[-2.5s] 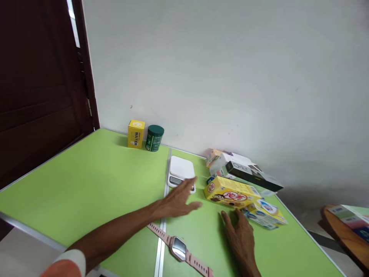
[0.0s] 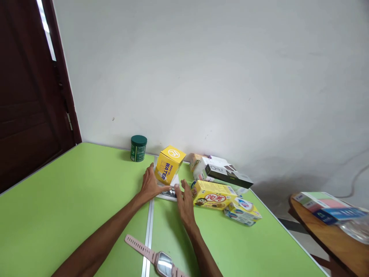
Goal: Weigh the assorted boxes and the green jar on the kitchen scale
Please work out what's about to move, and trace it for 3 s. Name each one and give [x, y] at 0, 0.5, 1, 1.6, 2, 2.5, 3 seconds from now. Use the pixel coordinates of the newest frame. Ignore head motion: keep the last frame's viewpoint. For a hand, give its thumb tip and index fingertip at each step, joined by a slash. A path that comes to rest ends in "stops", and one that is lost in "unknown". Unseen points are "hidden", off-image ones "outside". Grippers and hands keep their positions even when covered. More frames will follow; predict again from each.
yellow WATER box: [169, 165] [169, 165] [171, 163] [207, 199] [224, 213] [283, 251] [275, 234]
left hand: [170, 188]/[154, 165] [140, 176]/[135, 171] [168, 165]/[160, 156] [212, 247]/[188, 192] outside/[206, 211] outside/[256, 241] outside/[246, 229]
right hand: [177, 186]/[182, 180] [181, 196]/[182, 191] [171, 177]/[177, 169] [209, 216]/[210, 205] [222, 232]/[224, 218] [270, 267]/[288, 266] [267, 247]/[301, 251]

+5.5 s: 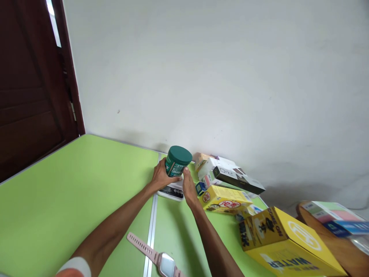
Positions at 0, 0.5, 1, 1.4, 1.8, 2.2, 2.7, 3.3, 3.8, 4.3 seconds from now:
yellow WATER box: [285, 245] [285, 245] [285, 245] [285, 245] [285, 245] [285, 245] [285, 245] [286, 246] outside outside
green jar: [178, 162] [175, 164] [175, 164] [177, 161] [194, 182] [236, 223] [235, 215] stops
left hand: [180, 179]/[167, 158] [150, 173]/[141, 166] [155, 177]/[143, 165] [178, 174]/[170, 158] [193, 201]/[183, 177] [236, 245]/[224, 209] [242, 239]/[222, 201] outside/[257, 241] outside/[262, 240] outside/[246, 235]

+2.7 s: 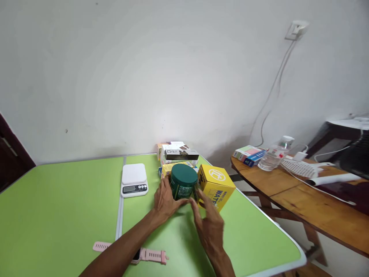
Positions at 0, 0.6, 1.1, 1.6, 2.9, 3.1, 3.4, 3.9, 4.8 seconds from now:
yellow WATER box: [215, 189] [215, 188] [227, 201] [206, 202] [134, 166] [134, 166] [134, 166] [135, 163] [84, 159]
left hand: [187, 198]/[171, 176] [222, 234]/[198, 194] [242, 240]/[202, 192] [195, 232]/[174, 191] [114, 183]/[110, 178] [115, 183]/[111, 178] [118, 187]/[112, 177] [133, 175]/[125, 161] [86, 168]/[81, 163]
right hand: [195, 199]/[200, 190] [241, 173]/[217, 172] unknown

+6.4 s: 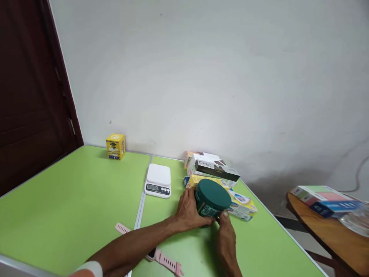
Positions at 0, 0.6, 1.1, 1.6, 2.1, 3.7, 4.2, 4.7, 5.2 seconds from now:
green jar: [211, 199] [166, 161] [162, 161] [161, 163] [161, 163] [133, 146] stops
yellow snack box with red logo: [195, 182] [195, 182] [195, 182] [195, 182] [195, 182] [195, 182] [195, 182] [195, 182] [207, 185]
left hand: [215, 223]/[198, 188] [166, 173]/[158, 158] [163, 172]/[156, 158] [139, 168]/[135, 164] [143, 173]/[136, 165] [123, 156]/[123, 156] [120, 155]/[121, 158] [179, 179]/[177, 166] [196, 187]/[194, 180]
right hand: [223, 212]/[215, 201] [172, 165]/[170, 161] [167, 164]/[167, 162] [183, 189]/[180, 185] [170, 186]/[176, 182] [127, 152]/[139, 147] [128, 166]/[139, 156] [217, 196]/[221, 193] [223, 191]/[228, 188]

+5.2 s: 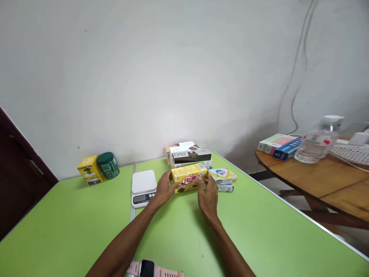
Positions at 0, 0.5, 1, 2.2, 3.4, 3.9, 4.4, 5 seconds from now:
yellow snack box with red logo: [189, 177] [141, 170] [142, 175] [115, 172] [86, 182] stops
stacked yellow and white soap boxes: [223, 179] [223, 179] [223, 179] [223, 179] [223, 179] [223, 179] [214, 184] [185, 207]
left hand: [179, 183]/[176, 177] [133, 178]/[131, 170] [122, 183]/[120, 179] [113, 182]/[100, 175] [84, 197]/[73, 195] [105, 193]/[98, 188] [205, 201]/[194, 180] [184, 221]/[177, 205]
right hand: [200, 178]/[206, 172] [153, 178]/[156, 167] [162, 181]/[164, 177] [121, 179]/[132, 171] [119, 211]/[122, 196] [238, 174]/[242, 174] [221, 174]/[217, 180] [193, 195]/[191, 201]

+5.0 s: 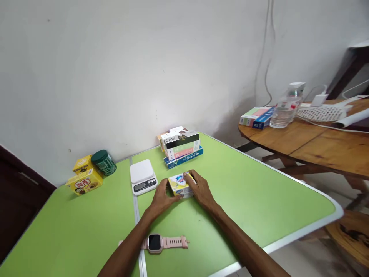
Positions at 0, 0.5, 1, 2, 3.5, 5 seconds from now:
stacked yellow and white soap boxes: [181, 185] [184, 185] [143, 168] [139, 169] [109, 180] [108, 177]
left hand: [182, 197]/[174, 185] [182, 198]/[176, 182] [142, 176]/[138, 166] [121, 187]/[120, 185] [110, 187]/[107, 179] [107, 192]/[103, 187]
right hand: [186, 172]/[186, 179] [189, 180]/[188, 181] [144, 161]/[147, 167] [160, 174]/[161, 174] [116, 184]/[114, 174] [169, 160]/[172, 155]

